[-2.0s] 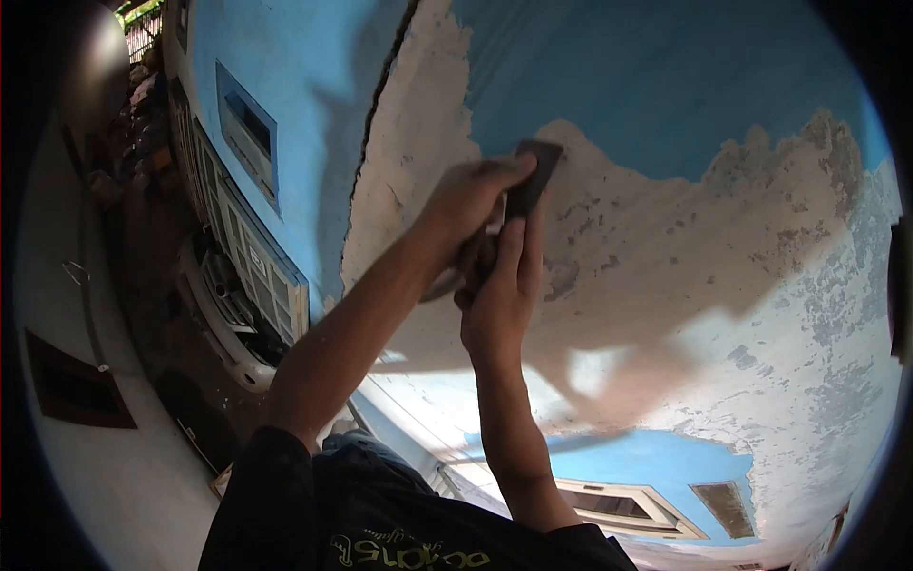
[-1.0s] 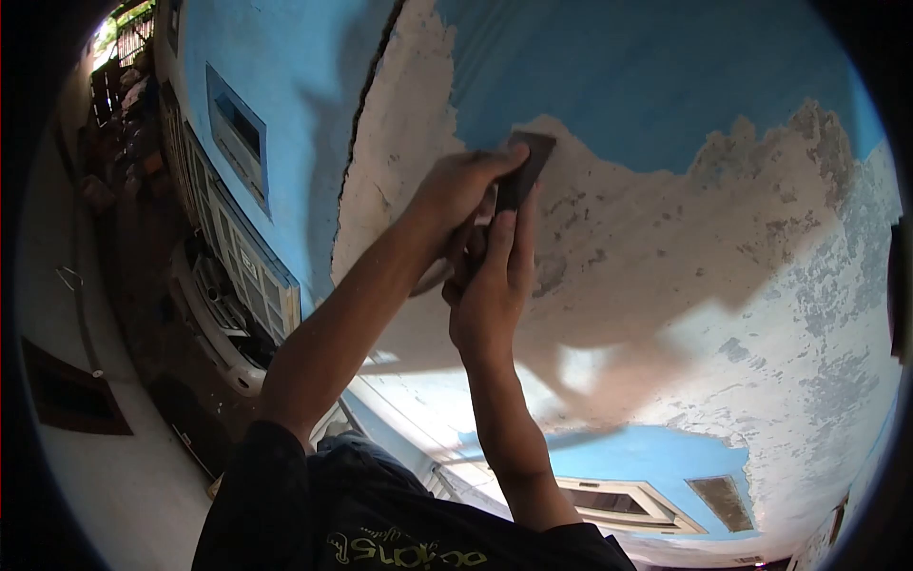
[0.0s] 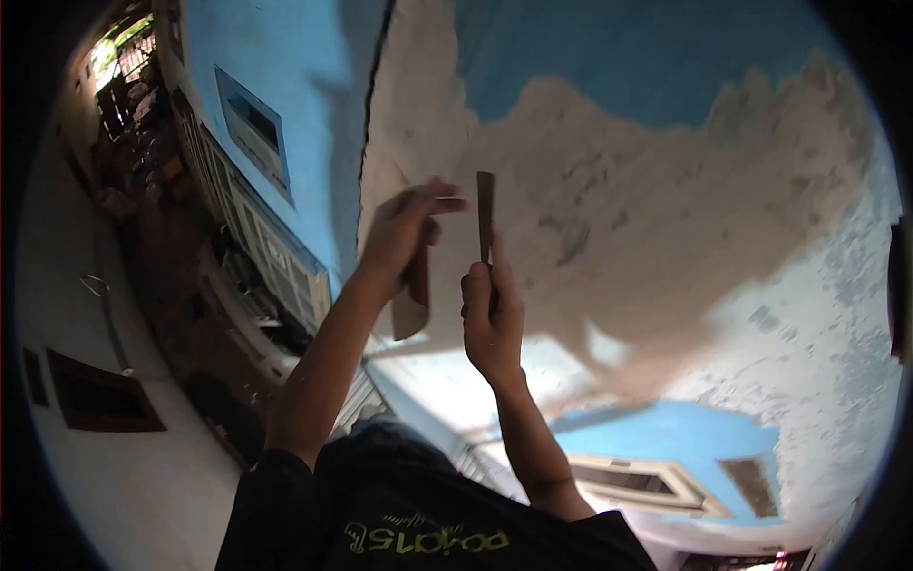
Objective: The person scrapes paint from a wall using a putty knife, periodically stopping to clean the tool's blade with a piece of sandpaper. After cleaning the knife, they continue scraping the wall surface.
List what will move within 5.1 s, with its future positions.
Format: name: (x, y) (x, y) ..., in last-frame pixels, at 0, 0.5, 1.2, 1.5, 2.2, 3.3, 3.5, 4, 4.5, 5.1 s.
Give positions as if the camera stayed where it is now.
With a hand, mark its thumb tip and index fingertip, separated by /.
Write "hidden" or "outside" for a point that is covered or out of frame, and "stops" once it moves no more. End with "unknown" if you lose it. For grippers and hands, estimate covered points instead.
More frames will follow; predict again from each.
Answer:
metal putty knife: (486, 246) (377, 372) (342, 406) (347, 405) (338, 408) (352, 400) (361, 408) (345, 423) (379, 375) (352, 412)
reddish-brown sandpaper sheet: (414, 290) (311, 400) (312, 388) (311, 383) (321, 373) (315, 382) (327, 381) (322, 382) (317, 397) (320, 390)
left hand: (437, 180)/(451, 192) (291, 351)/(299, 351) (278, 360)/(283, 344) (279, 355)/(289, 344) (296, 361)/(312, 358) (295, 368)/(303, 364) (305, 371)/(317, 372) (314, 375)/(322, 379) (305, 385)/(313, 386) (304, 373)/(317, 381)
right hand: (474, 267)/(490, 222) (381, 387)/(384, 353) (354, 426)/(344, 395) (360, 424)/(349, 396) (355, 427)/(338, 397) (360, 413)/(346, 394) (374, 407)/(363, 408) (360, 425)/(352, 413) (386, 382)/(384, 379) (361, 419)/(351, 409)

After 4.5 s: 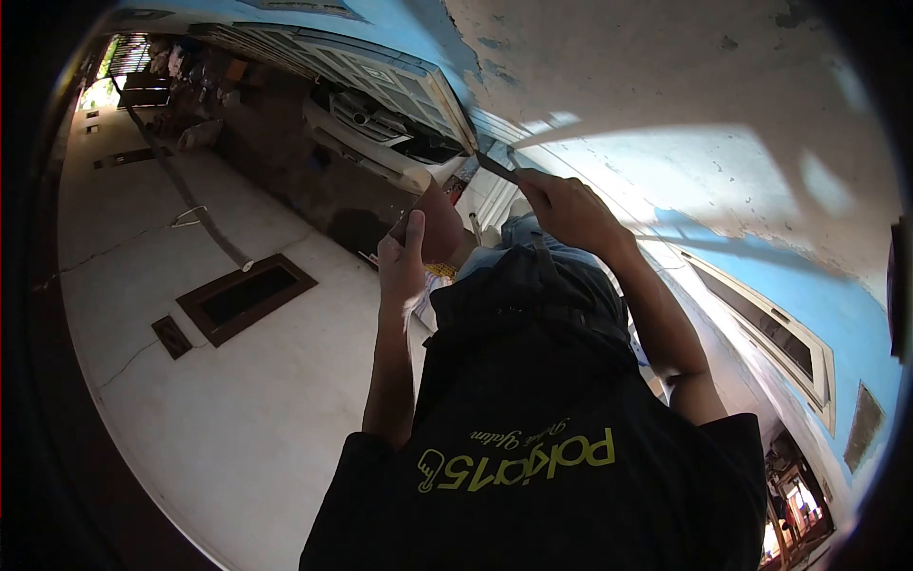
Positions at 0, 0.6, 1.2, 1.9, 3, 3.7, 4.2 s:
metal putty knife: (516, 180) (479, 243) (502, 199) (483, 219) (487, 225) (478, 253) (505, 183)
reddish-brown sandpaper sheet: (435, 224) (436, 217) (443, 212) (446, 214) (452, 212) (439, 219) (452, 212)
left hand: (415, 214)/(429, 210) (406, 202)/(430, 204) (422, 200)/(442, 203) (421, 210)/(437, 209) (433, 206)/(447, 212) (419, 202)/(436, 200) (431, 203)/(444, 202)
right hand: (527, 189)/(524, 183) (493, 254)/(478, 237) (497, 201)/(488, 192) (499, 216)/(490, 220) (501, 223)/(494, 227) (491, 254)/(478, 241) (515, 191)/(507, 178)

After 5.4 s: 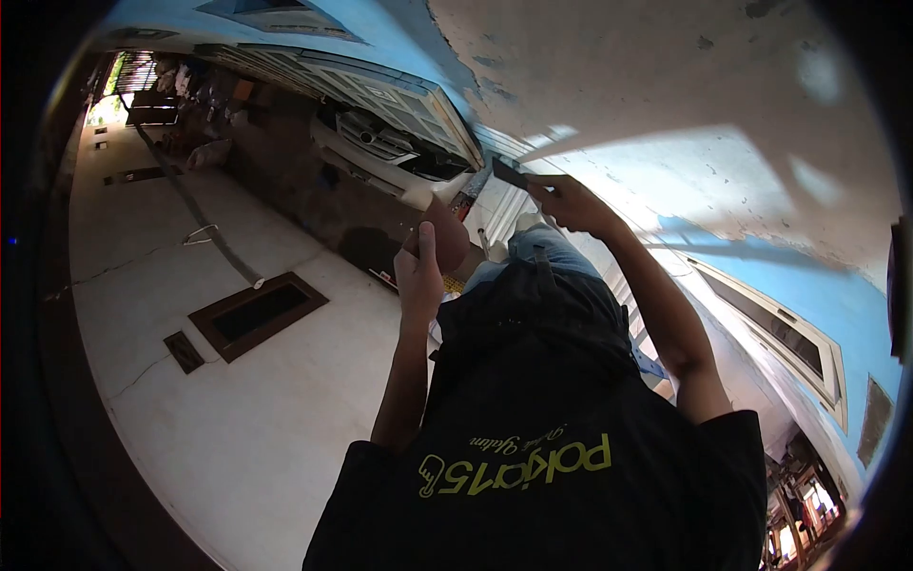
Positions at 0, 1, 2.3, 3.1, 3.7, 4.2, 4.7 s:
metal putty knife: (528, 184) (484, 248) (494, 243) (487, 235) (483, 242) (525, 185) (580, 35)
reddish-brown sandpaper sheet: (445, 234) (449, 228) (444, 233) (449, 239) (444, 231) (434, 229) (473, 148)
left hand: (426, 221)/(444, 225) (421, 227)/(443, 231) (427, 216)/(443, 215) (428, 222)/(445, 219) (423, 229)/(436, 233) (412, 208)/(424, 188) (455, 19)/(482, 47)
right hand: (528, 183)/(520, 175) (496, 243)/(490, 252) (493, 244)/(476, 230) (494, 235)/(477, 224) (502, 228)/(495, 225) (540, 184)/(521, 185) (605, 50)/(564, 3)

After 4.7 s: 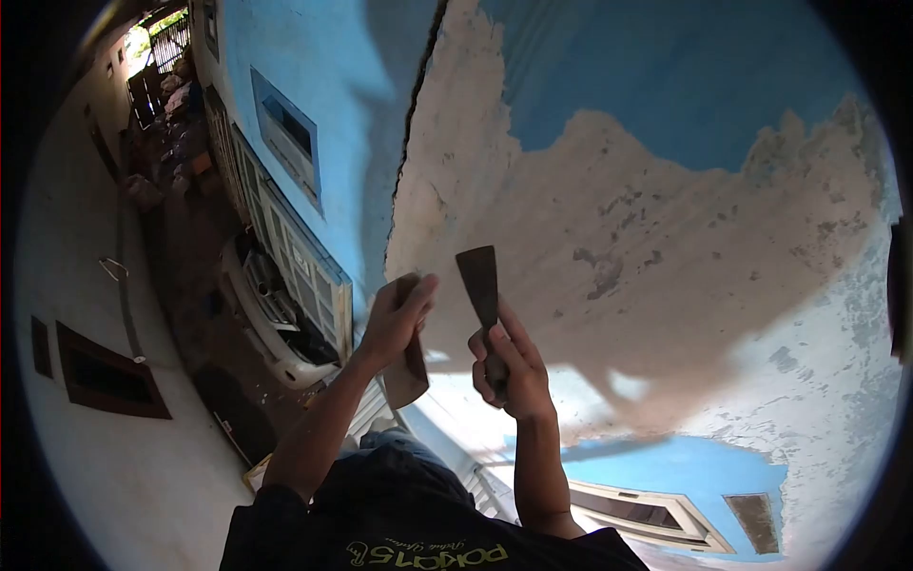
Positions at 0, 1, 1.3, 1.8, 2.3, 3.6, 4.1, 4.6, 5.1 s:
metal putty knife: (488, 314) (525, 224) (525, 221) (519, 225) (516, 222) (499, 204) (507, 313) (459, 378) (455, 382)
reddish-brown sandpaper sheet: (408, 357) (465, 274) (467, 261) (467, 273) (466, 269) (441, 258) (429, 263) (444, 358) (433, 350)
left hand: (431, 280)/(433, 299) (534, 189)/(514, 219) (525, 185)/(515, 209) (529, 177)/(524, 204) (532, 176)/(521, 206) (500, 177)/(499, 164) (446, 205)/(455, 197) (467, 314)/(461, 275) (452, 310)/(447, 271)
right hand: (497, 327)/(487, 291) (535, 234)/(532, 216) (538, 226)/(513, 237) (533, 226)/(493, 251) (529, 224)/(487, 246) (531, 227)/(490, 224) (501, 348)/(498, 320) (449, 402)/(442, 379) (449, 406)/(444, 387)

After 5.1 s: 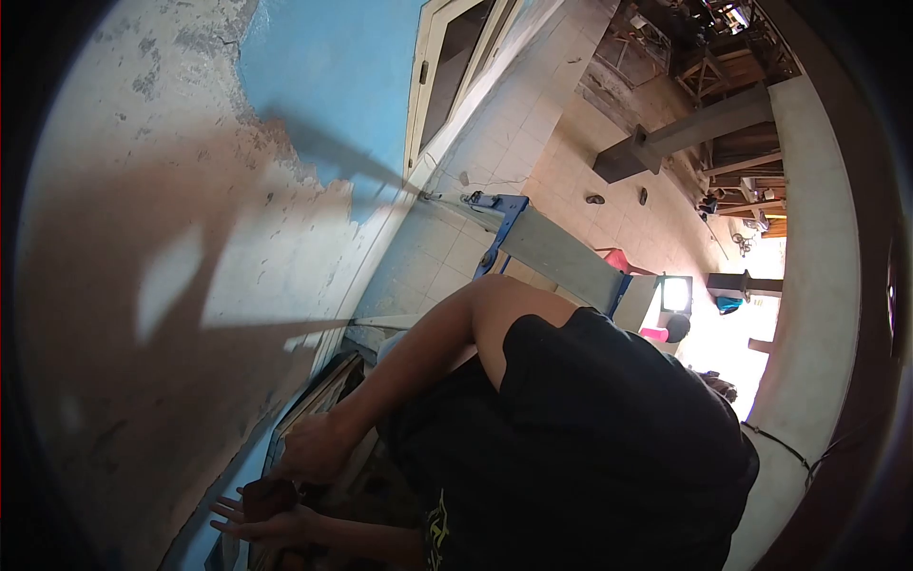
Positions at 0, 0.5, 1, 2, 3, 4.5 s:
metal putty knife: (280, 477) (287, 488) (283, 485) (276, 480) (340, 466) (140, 530)
reddish-brown sandpaper sheet: (267, 498) (272, 510) (264, 501) (283, 517) (286, 502) (202, 531)
left hand: (231, 536)/(208, 516) (239, 548)/(217, 527) (252, 543)/(235, 525) (271, 549)/(255, 527) (274, 518)/(263, 496) (130, 542)/(136, 509)
right hand: (302, 483)/(290, 474) (314, 496)/(299, 493) (313, 479)/(277, 479) (300, 475)/(282, 480) (344, 470)/(342, 462) (164, 545)/(131, 523)

